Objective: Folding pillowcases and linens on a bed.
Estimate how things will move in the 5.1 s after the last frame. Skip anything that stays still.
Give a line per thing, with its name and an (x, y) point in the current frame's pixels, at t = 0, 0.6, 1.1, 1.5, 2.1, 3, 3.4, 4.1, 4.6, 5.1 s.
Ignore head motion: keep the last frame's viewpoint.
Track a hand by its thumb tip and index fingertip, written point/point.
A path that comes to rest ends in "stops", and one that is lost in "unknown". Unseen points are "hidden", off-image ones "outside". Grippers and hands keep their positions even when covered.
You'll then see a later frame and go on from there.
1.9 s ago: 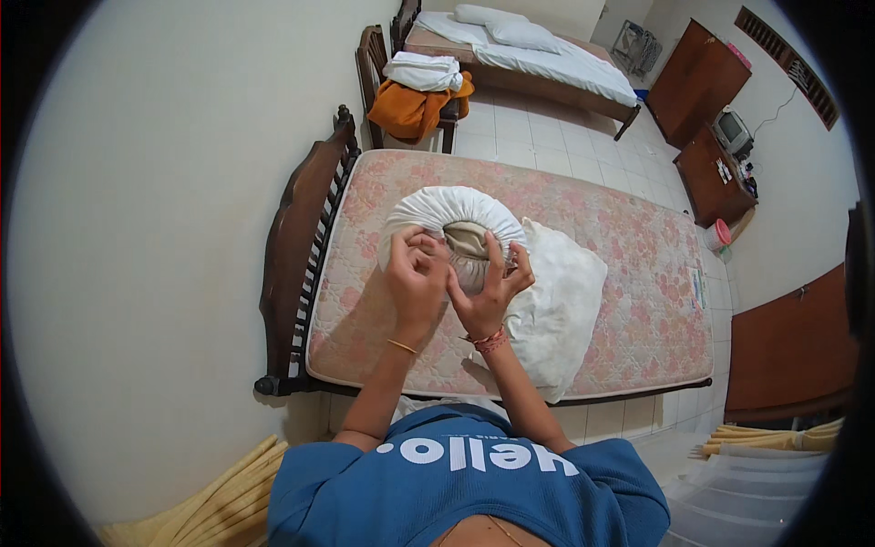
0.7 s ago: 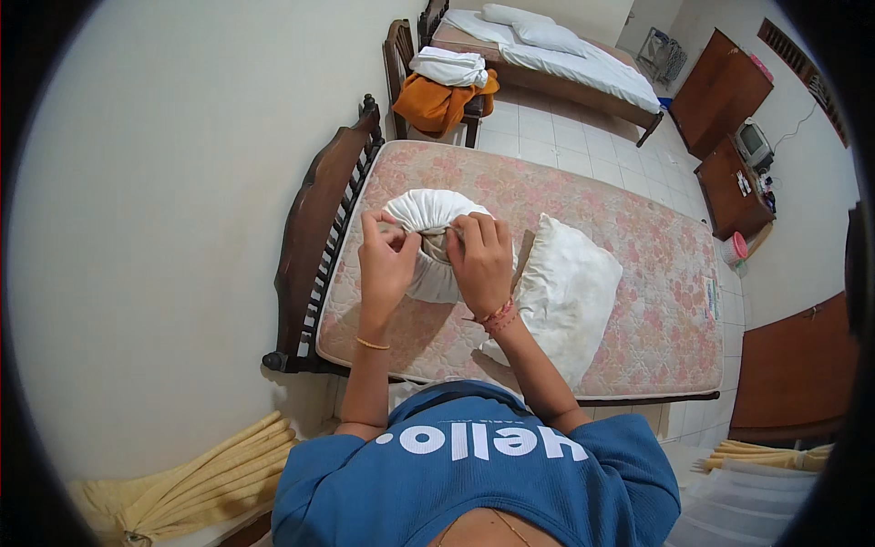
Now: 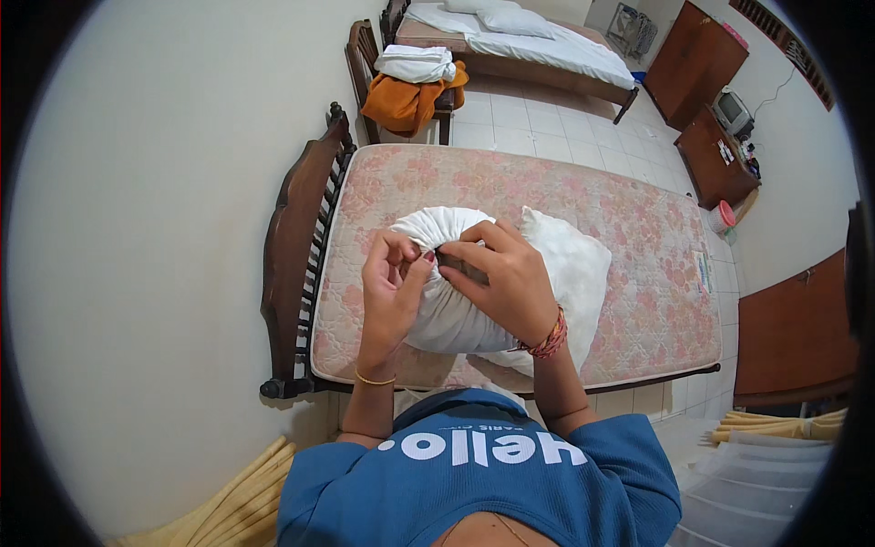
white drawstring bolster cover: (448, 315) (425, 287) (453, 328) (463, 324) (450, 314) (448, 323) (450, 326) (446, 320) (450, 322) (442, 318)
beige bolster pillow: (435, 270) (458, 271) (460, 268) (461, 265) (463, 261) (460, 281) (458, 291) (437, 275) (455, 285) (458, 274)
left hand: (429, 257)/(412, 254) (442, 298)/(437, 256) (444, 300)/(438, 258) (446, 285)/(444, 255) (418, 244)/(428, 247) (429, 286)/(423, 249) (430, 290)/(422, 264) (400, 261)/(392, 256) (402, 248)/(407, 244) (401, 324)/(422, 292)
right hand: (453, 273)/(453, 253) (449, 273)/(454, 261) (451, 281)/(467, 274) (470, 253)/(474, 270) (441, 270)/(442, 239) (440, 274)/(449, 269) (448, 278)/(453, 277) (589, 245)/(563, 249) (477, 280)/(477, 273) (478, 242)/(481, 221)

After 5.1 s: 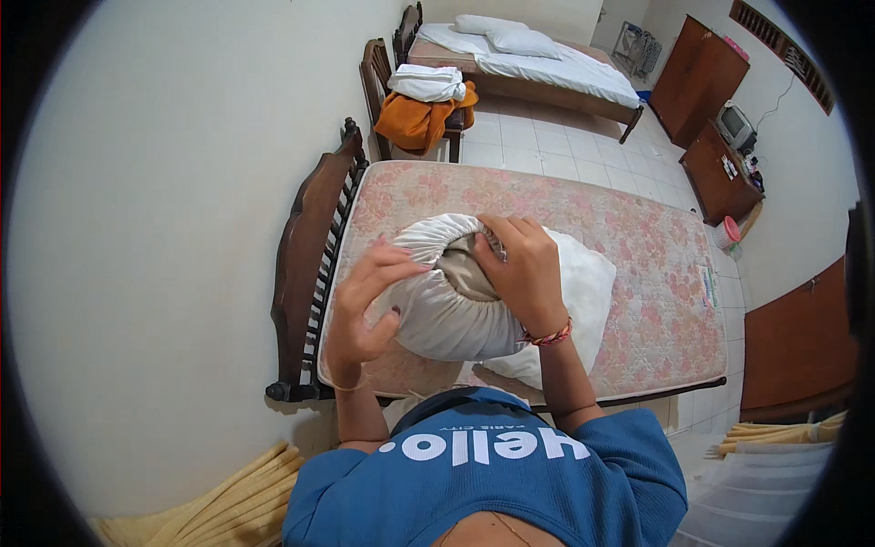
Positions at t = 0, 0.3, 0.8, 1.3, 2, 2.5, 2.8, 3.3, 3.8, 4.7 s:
white drawstring bolster cover: (448, 312) (397, 261) (482, 321) (401, 262) (427, 232) (437, 276) (438, 280) (437, 264) (428, 280) (427, 265)
beige bolster pillow: (465, 271) (452, 270) (451, 262) (464, 262) (456, 300) (454, 335) (451, 334) (446, 341) (443, 340) (452, 329)
left hand: (410, 313)/(430, 282) (477, 340)/(469, 312) (461, 311)/(451, 297) (462, 347)/(450, 334) (399, 301)/(397, 277) (374, 299)/(357, 277) (338, 315)/(353, 318) (383, 368)/(386, 294) (361, 369)/(363, 314) (403, 380)/(381, 291)
right hand: (483, 241)/(486, 221) (478, 240)/(474, 222) (495, 251)/(494, 226) (516, 207)/(511, 195) (517, 196)/(517, 186) (509, 272)/(504, 230) (538, 270)/(539, 239) (514, 327)/(506, 283) (513, 360)/(507, 297) (525, 379)/(506, 282)

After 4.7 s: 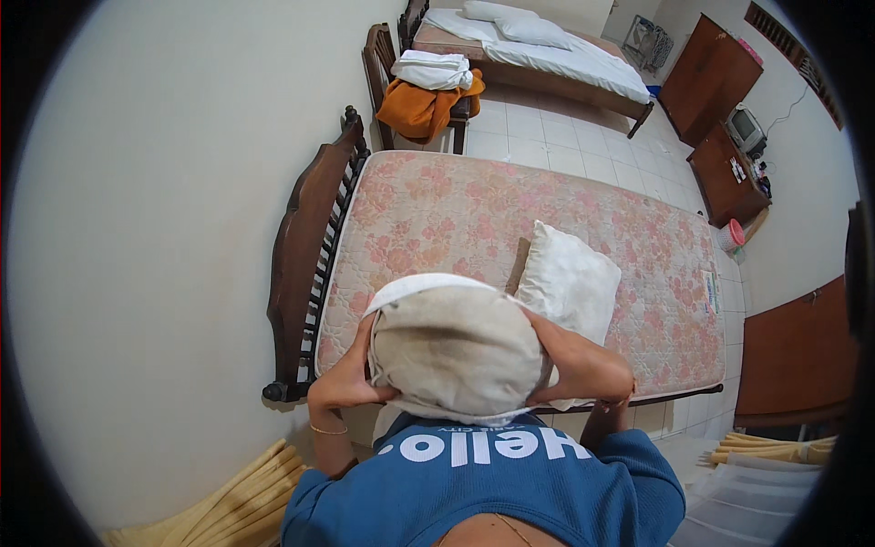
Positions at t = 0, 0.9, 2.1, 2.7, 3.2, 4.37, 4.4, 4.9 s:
white drawstring bolster cover: (431, 280) (459, 403) (452, 335) (452, 346) (434, 331) (429, 339) (430, 340) (438, 353)
beige bolster pillow: (455, 349) (445, 337) (450, 257) (436, 257) (373, 244) (378, 268) (379, 270) (421, 253)
left hand: (403, 396)/(382, 303) (368, 355)/(371, 321) (380, 287)/(375, 266) (415, 337)/(364, 296) (376, 279)/(386, 267) (337, 280)/(333, 287) (337, 281)/(333, 288) (404, 275)/(412, 248)
right hand: (528, 403)/(514, 303) (524, 377)/(498, 330) (482, 286)/(511, 228) (471, 282)/(508, 202) (441, 322)/(451, 286) (451, 289)/(454, 287) (453, 290)/(456, 290) (433, 307)/(494, 241)

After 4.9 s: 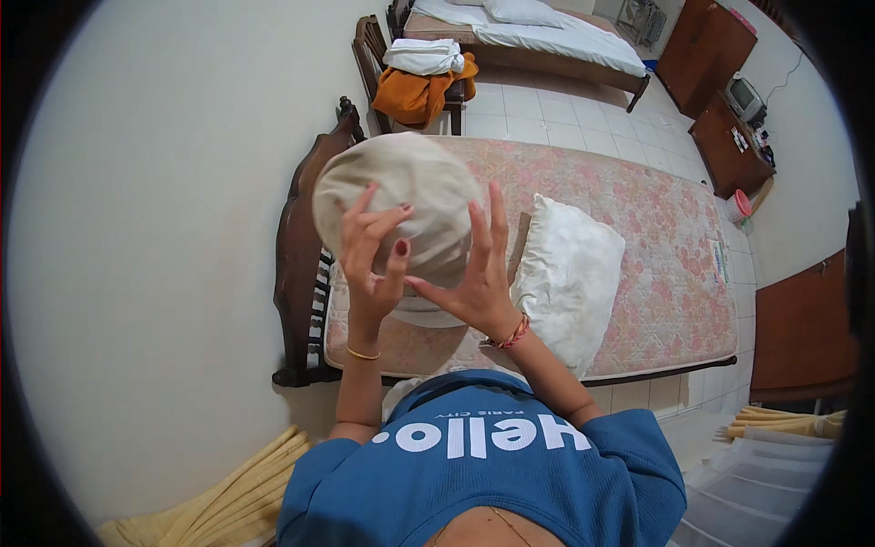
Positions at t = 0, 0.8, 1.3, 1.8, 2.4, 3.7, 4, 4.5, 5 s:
white drawstring bolster cover: (427, 313) (459, 304) (466, 301) (461, 319) (426, 315) (428, 280) (430, 292) (429, 318) (429, 320)
beige bolster pillow: (403, 216) (537, 233) (525, 233) (531, 244) (495, 232) (568, 276) (573, 278) (539, 277) (536, 280)
left hand: (389, 239)/(395, 212) (452, 250)/(444, 240) (433, 263)/(434, 258) (461, 261)/(462, 257) (467, 248)/(473, 239) (471, 283)/(466, 283) (483, 264)/(473, 249) (426, 274)/(422, 271) (431, 271)/(429, 264)
right hand: (420, 270)/(471, 198) (469, 243)/(477, 189) (549, 204)/(541, 188) (527, 229)/(521, 218) (489, 324)/(480, 326) (514, 246)/(514, 244) (519, 267)/(516, 270) (527, 277)/(520, 275) (524, 282)/(515, 280)

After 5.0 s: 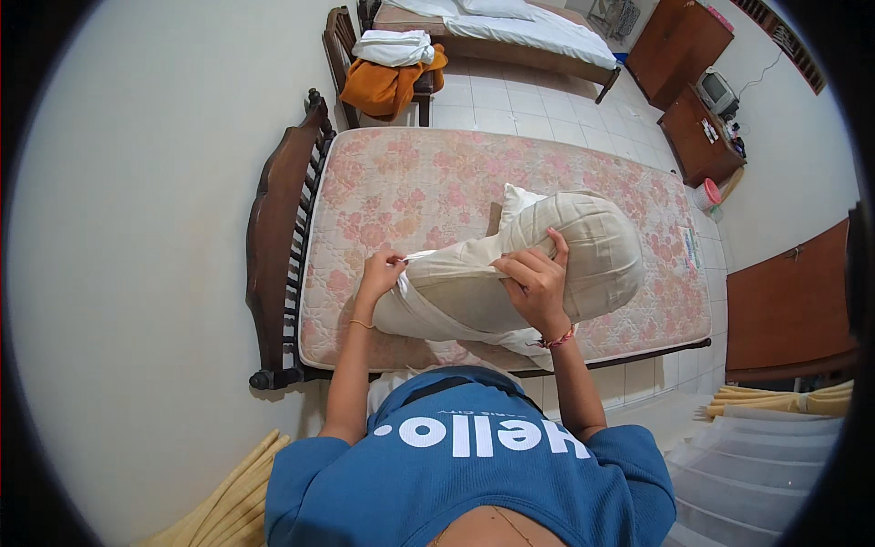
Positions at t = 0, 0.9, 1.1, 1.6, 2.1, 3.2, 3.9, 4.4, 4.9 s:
white drawstring bolster cover: (407, 312) (394, 274) (393, 277) (392, 274) (385, 271) (394, 269) (395, 298) (399, 282) (381, 272)
beige bolster pillow: (520, 268) (496, 292) (499, 279) (501, 283) (505, 290) (510, 280) (509, 307) (512, 291) (505, 286)
left hand: (407, 262)/(405, 256) (458, 329)/(428, 304) (462, 345)/(434, 326) (455, 318)/(436, 304) (403, 282)/(398, 275) (423, 303)/(408, 283) (452, 345)/(427, 342) (464, 324)/(432, 308) (381, 286)/(371, 274)
right hand: (507, 270)/(499, 268) (516, 286)/(525, 271) (482, 319)/(482, 284) (485, 312)/(479, 301) (547, 285)/(541, 275) (491, 274)/(484, 263) (483, 310)/(485, 285) (485, 311)/(479, 302) (545, 272)/(540, 264)

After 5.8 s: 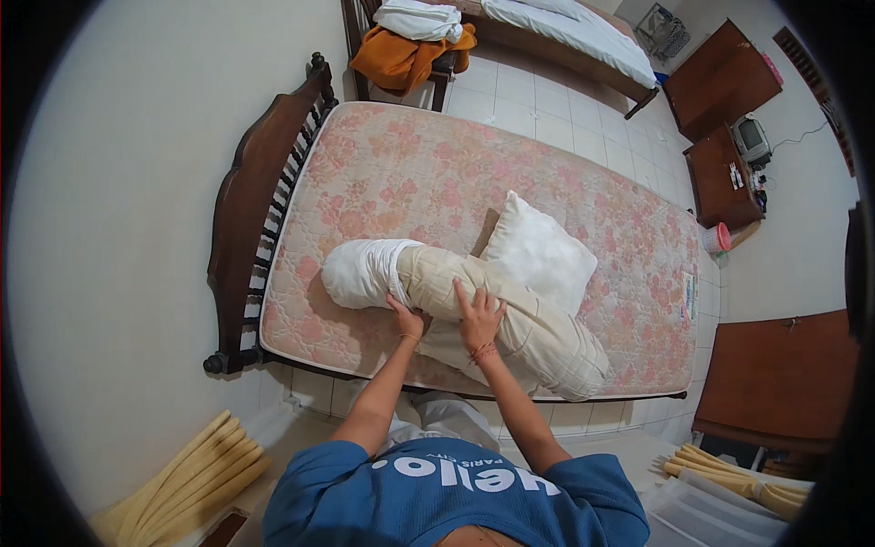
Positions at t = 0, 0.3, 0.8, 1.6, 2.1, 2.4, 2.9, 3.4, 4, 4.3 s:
white drawstring bolster cover: (365, 272) (360, 257) (366, 267) (365, 267) (362, 295) (361, 295) (365, 276) (353, 268) (348, 275) (323, 287)
beige bolster pillow: (492, 310) (484, 299) (491, 293) (491, 288) (491, 317) (486, 320) (493, 288) (492, 278) (487, 290) (462, 294)
left hand: (415, 306)/(388, 290) (355, 291)/(353, 285) (412, 324)/(385, 298) (404, 306)/(393, 295) (402, 303)/(393, 297) (408, 299)/(400, 291) (415, 284)/(408, 265) (390, 272)/(387, 257) (377, 308)/(356, 293) (388, 316)/(362, 315)
right hand: (472, 307)/(461, 284) (519, 303)/(507, 272) (467, 286)/(468, 264) (472, 304)/(473, 301) (481, 290)/(485, 284) (432, 339)/(432, 308) (459, 292)/(445, 263) (477, 271)/(462, 255) (486, 292)/(474, 259) (480, 300)/(464, 271)

